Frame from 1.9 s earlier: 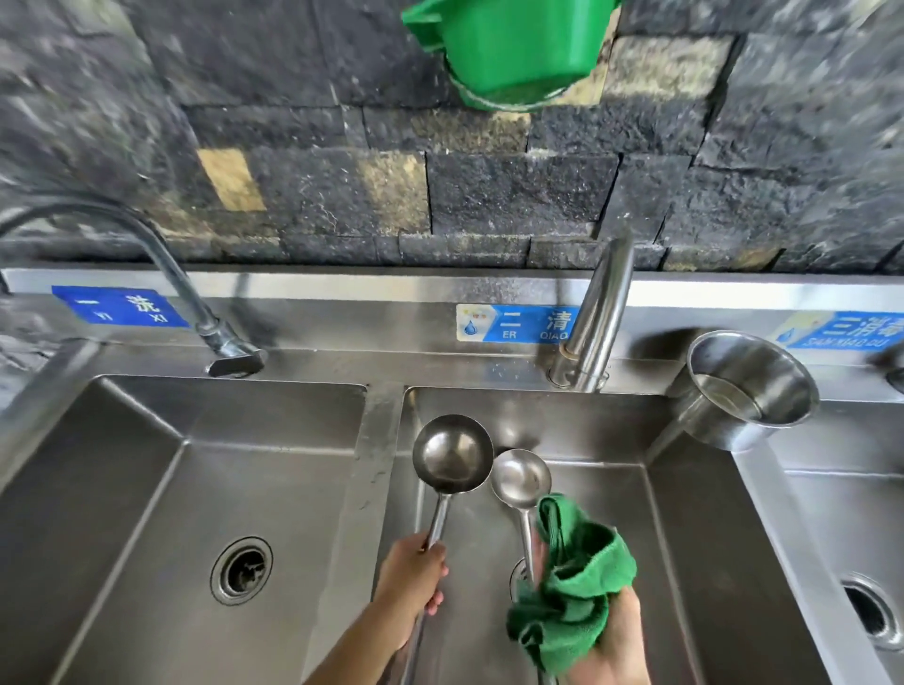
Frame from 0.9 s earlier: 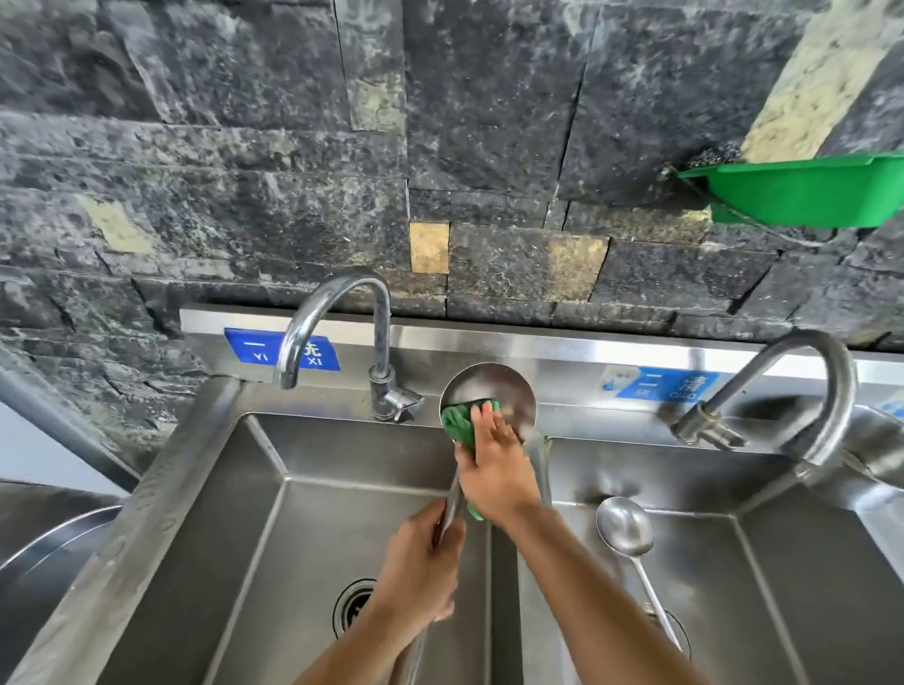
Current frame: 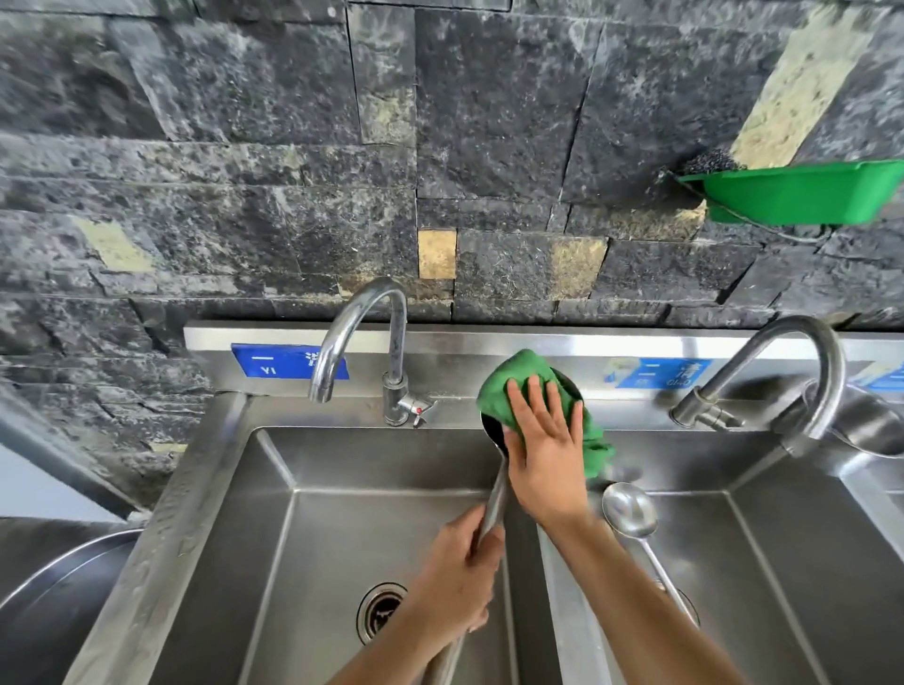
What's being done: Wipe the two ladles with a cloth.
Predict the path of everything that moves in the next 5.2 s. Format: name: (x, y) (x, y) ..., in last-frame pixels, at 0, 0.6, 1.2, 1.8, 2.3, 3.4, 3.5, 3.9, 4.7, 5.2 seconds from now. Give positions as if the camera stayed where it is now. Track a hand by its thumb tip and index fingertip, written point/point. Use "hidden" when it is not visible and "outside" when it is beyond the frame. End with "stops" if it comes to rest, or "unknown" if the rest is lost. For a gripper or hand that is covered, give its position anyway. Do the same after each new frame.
large steel ladle with dark wooden handle: (487, 525) (484, 537) (476, 540) (481, 538) (475, 538) (477, 513) (478, 508) (479, 505) (461, 516) (480, 574)
green cloth: (530, 395) (513, 468) (474, 408) (495, 467) (602, 471) (575, 414) (611, 420) (523, 392) (571, 493) (477, 498)
left hand: (499, 529)/(488, 547) (490, 547)/(492, 532) (489, 521)/(509, 507) (503, 537)/(507, 479) (496, 529)/(496, 529) (500, 501)/(483, 521) (498, 503)/(484, 524) (501, 495)/(481, 524) (473, 472)/(483, 498) (493, 534)/(494, 557)
right hand: (510, 425)/(515, 381) (539, 410)/(508, 416) (466, 436)/(472, 402) (523, 434)/(507, 424) (637, 435)/(602, 418) (536, 375)/(515, 364) (559, 350)/(536, 342) (516, 402)/(503, 381) (565, 441)/(540, 442) (485, 411)/(498, 437)

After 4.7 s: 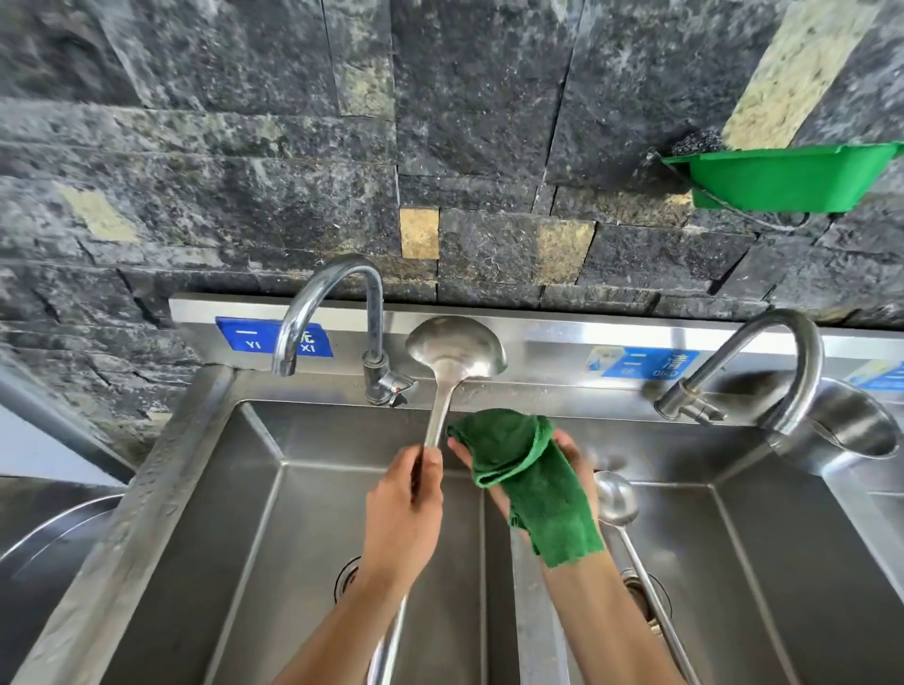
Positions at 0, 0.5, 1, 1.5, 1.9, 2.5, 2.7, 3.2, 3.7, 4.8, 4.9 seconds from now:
large steel ladle with dark wooden handle: (417, 494) (433, 552) (468, 507) (475, 514) (498, 490) (552, 518) (550, 499) (536, 463) (603, 482) (719, 546) (717, 542)
green cloth: (530, 477) (438, 478) (497, 398) (459, 490) (475, 463) (543, 562) (581, 613) outside (631, 671) (831, 671) outside
left hand: (432, 452)/(441, 478) (449, 514)/(450, 536) (461, 541)/(468, 558) (470, 536)/(464, 584) (494, 525)/(507, 565) (499, 361)/(517, 372) (471, 341)/(493, 337) (438, 258)/(461, 284) (506, 271)/(528, 299) (601, 302)/(620, 334) (604, 303)/(623, 338)
right hand: (527, 426)/(503, 426) (449, 393)/(466, 420) (524, 334)/(518, 353) (471, 411)/(477, 431) (468, 396)/(481, 403) (511, 498)/(524, 487) (546, 550)/(561, 531) outside (571, 585)/(614, 460) (854, 653)/(783, 594) outside/(797, 628)

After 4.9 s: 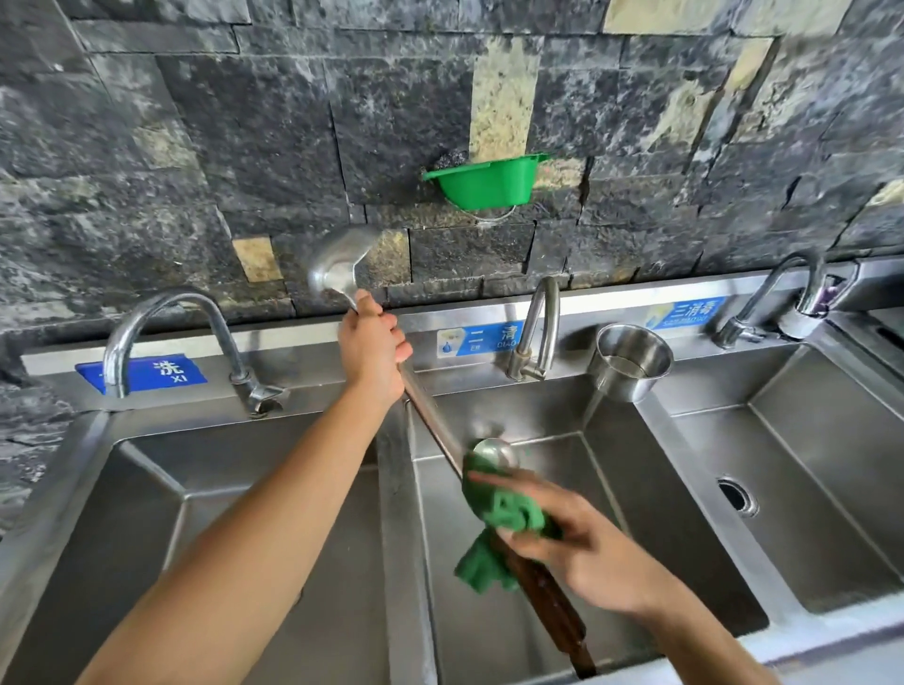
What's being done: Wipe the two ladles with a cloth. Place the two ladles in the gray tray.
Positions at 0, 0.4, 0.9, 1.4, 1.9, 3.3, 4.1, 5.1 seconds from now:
large steel ladle with dark wooden handle: (445, 445) (462, 440) (542, 488) (502, 545) (477, 559) stops
smaller steel ladle with light wooden handle: (534, 558) (534, 558) (534, 558) (534, 558) (534, 558) (534, 558) (524, 531) (532, 550)
green cloth: (499, 523) (696, 554) (609, 547) (552, 585) (506, 581) (414, 504) (412, 537) (412, 537)
left hand: (365, 293)/(378, 316) (375, 309)/(392, 326) (473, 389)/(490, 406) (487, 493)/(494, 503) (471, 532)/(472, 531) (386, 470)/(390, 477) (408, 491)/(406, 475) (519, 518)/(515, 520)
right hand: (497, 540)/(474, 483) (672, 511)/(652, 532) (564, 524)/(538, 521) (501, 567)/(503, 566) (471, 566)/(478, 565) (437, 513)/(425, 502) (508, 532)/(511, 529) (534, 564)/(546, 578)

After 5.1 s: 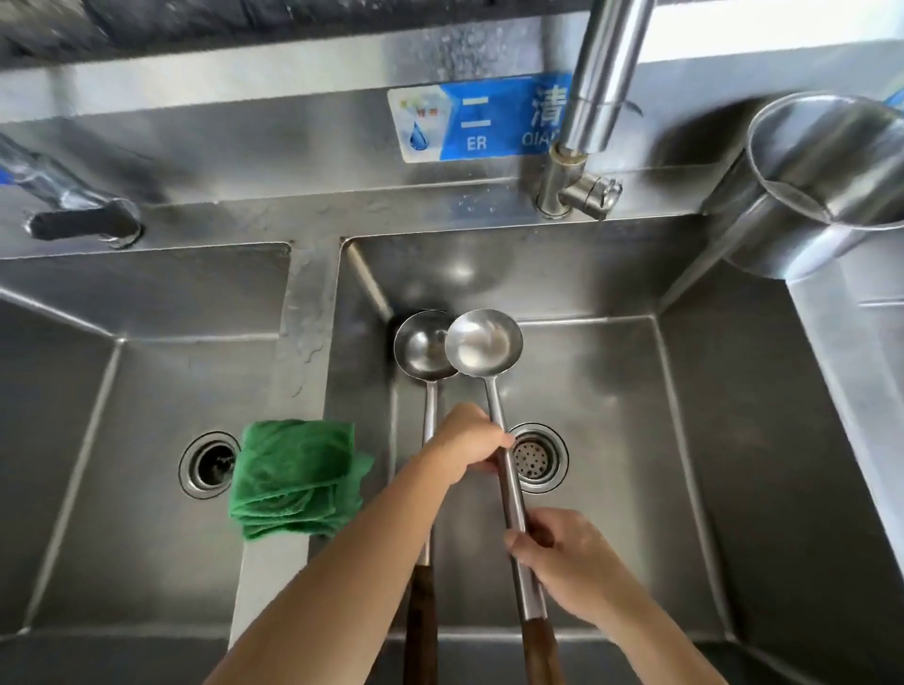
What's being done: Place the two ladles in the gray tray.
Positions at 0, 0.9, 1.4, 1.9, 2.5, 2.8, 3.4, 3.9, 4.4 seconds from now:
large steel ladle with dark wooden handle: (427, 508) (421, 515) (476, 557) outside hidden hidden hidden hidden hidden
smaller steel ladle with light wooden handle: (514, 501) (430, 507) (500, 573) hidden hidden hidden hidden hidden hidden
left hand: (509, 444)/(503, 443) (442, 417)/(440, 420) (508, 438)/(500, 438) outside unknown
right hand: (507, 532)/(520, 558) (410, 520)/(411, 523) (475, 591)/(475, 584) unknown

